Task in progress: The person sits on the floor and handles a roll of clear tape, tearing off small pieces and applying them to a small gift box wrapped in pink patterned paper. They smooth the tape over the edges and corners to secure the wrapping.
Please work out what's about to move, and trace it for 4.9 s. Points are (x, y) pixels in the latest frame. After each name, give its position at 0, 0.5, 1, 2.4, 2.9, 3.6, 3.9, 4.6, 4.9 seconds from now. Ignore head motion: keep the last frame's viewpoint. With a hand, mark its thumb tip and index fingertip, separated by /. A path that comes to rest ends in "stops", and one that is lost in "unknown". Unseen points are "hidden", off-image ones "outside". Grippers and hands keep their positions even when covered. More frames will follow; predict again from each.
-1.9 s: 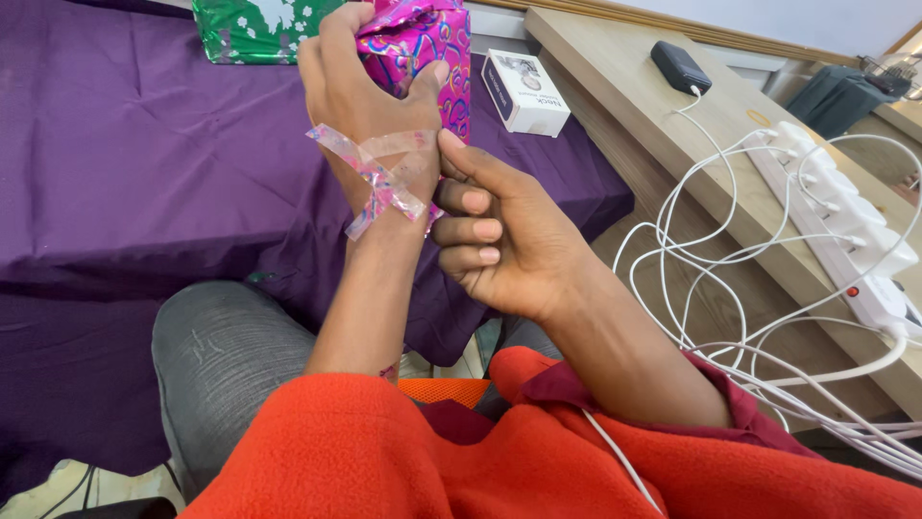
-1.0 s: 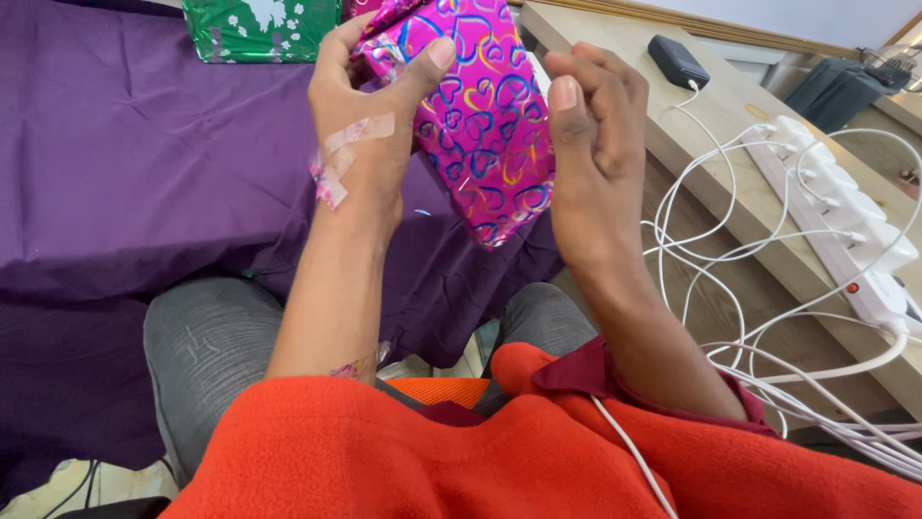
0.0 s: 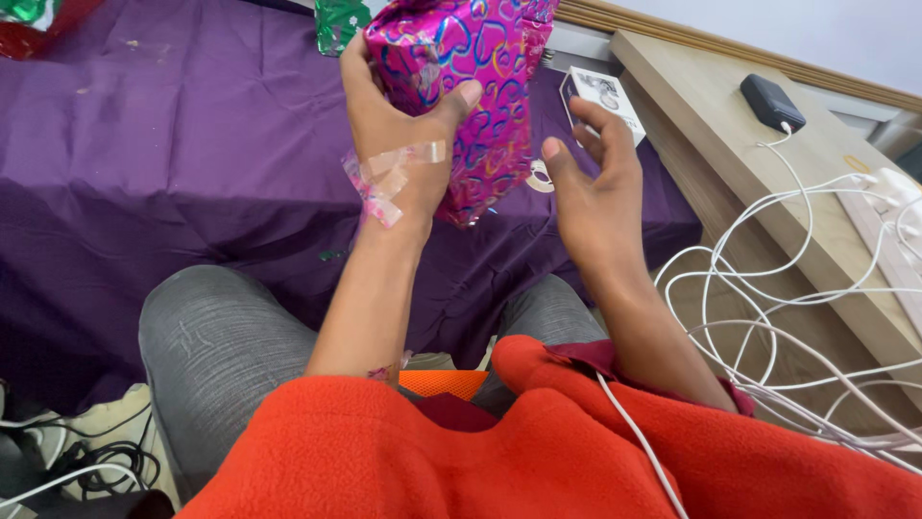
pink heart-patterned gift box: (468, 101) (459, 112) (503, 90) (555, 154) (564, 179) (499, 176) (483, 189) (435, 185) (431, 178)
left hand: (475, 91)/(389, 31) (465, 149)/(407, 67) (517, 135)/(474, 29) (517, 100)/(513, 110) (548, 114)/(537, 94) (459, 120)/(442, 105) (455, 125)/(423, 97) (398, 107)/(349, 75) (356, 85)/(347, 88)
right hand: (548, 145)/(571, 106) (492, 109)/(500, 47) (525, 64)/(542, 38) (603, 148)/(607, 139) (611, 142)/(638, 119) (549, 123)/(544, 98) (497, 113)/(517, 102) (460, 107)/(475, 100) (510, 72)/(488, 87)

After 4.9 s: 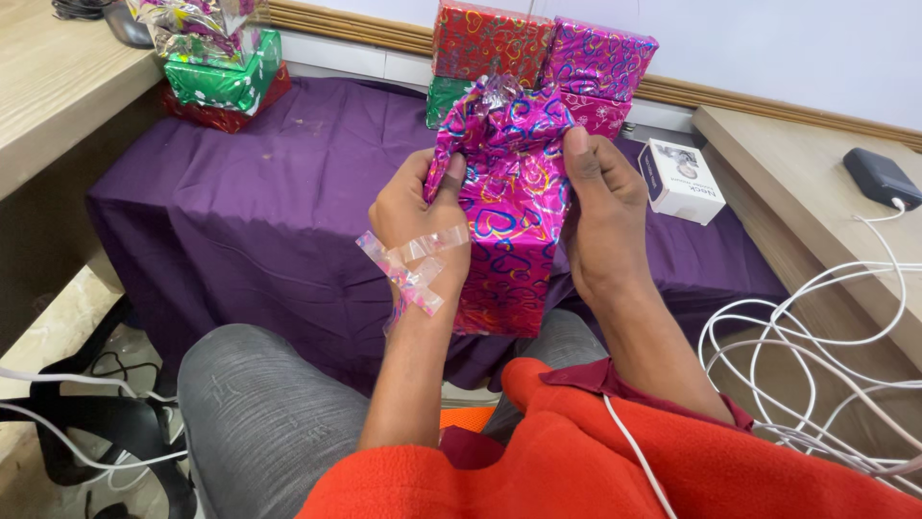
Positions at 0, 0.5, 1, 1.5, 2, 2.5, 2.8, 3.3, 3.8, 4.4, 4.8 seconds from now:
pink heart-patterned gift box: (507, 223) (532, 226) (581, 250) (596, 259) (602, 254) (588, 227) (583, 209) (553, 146) (582, 144) (655, 222) (635, 255)
left hand: (456, 156)/(449, 158) (481, 137)/(479, 145) (591, 158)/(562, 159) (564, 153)/(552, 170) (564, 152)/(555, 132) (535, 156)/(530, 160) (511, 135)/(502, 128) (554, 167)/(516, 162) (607, 219)/(553, 195) (640, 209)/(584, 156) (678, 239)/(622, 191)
right hand: (573, 145)/(555, 156) (594, 149)/(585, 136) (638, 158)/(616, 163) (644, 174)/(650, 165) (650, 184)/(645, 172) (647, 198)/(634, 167) (617, 211)/(615, 178) (638, 191)/(620, 176) (671, 197)/(666, 186) (742, 220)/(780, 176) (721, 221)/(734, 202)

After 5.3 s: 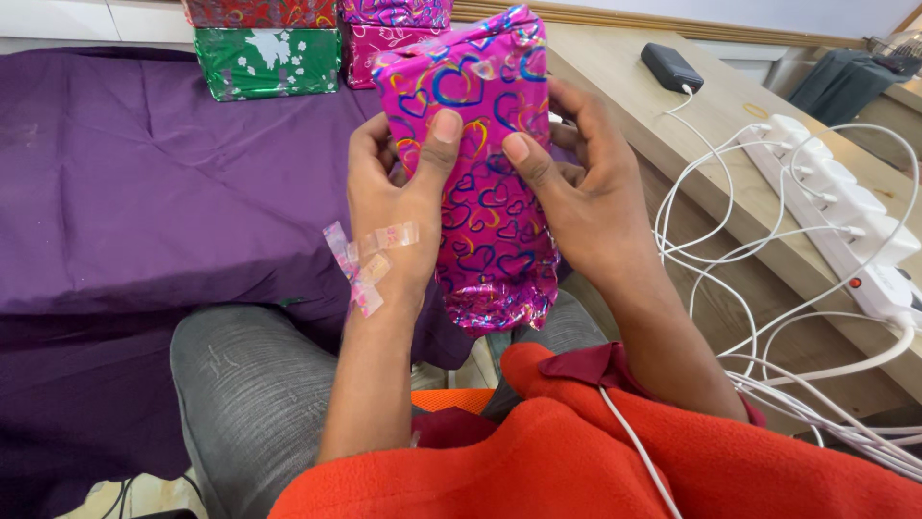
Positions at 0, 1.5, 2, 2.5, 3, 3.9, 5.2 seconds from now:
pink heart-patterned gift box: (478, 173) (373, 198) (304, 188) (269, 195) (361, 191) (433, 161) (345, 215)
small strip of clear tape: hidden (443, 35) (347, 20) (332, 102) (420, 158) hidden hidden
left hand: (449, 121)/(403, 115) (273, 128)/(284, 134) (238, 67)/(162, 107) (360, 120)/(252, 96) (415, 124)/(375, 97) (363, 64)/(348, 68) (317, 124)/(252, 110)
right hand: (512, 143)/(541, 80) (510, 43)/(486, 52) (404, 27)/(383, 25) (355, 87)/(342, 89) (429, 162)/(426, 143) (492, 105)/(507, 62) (372, 154)/(380, 137)

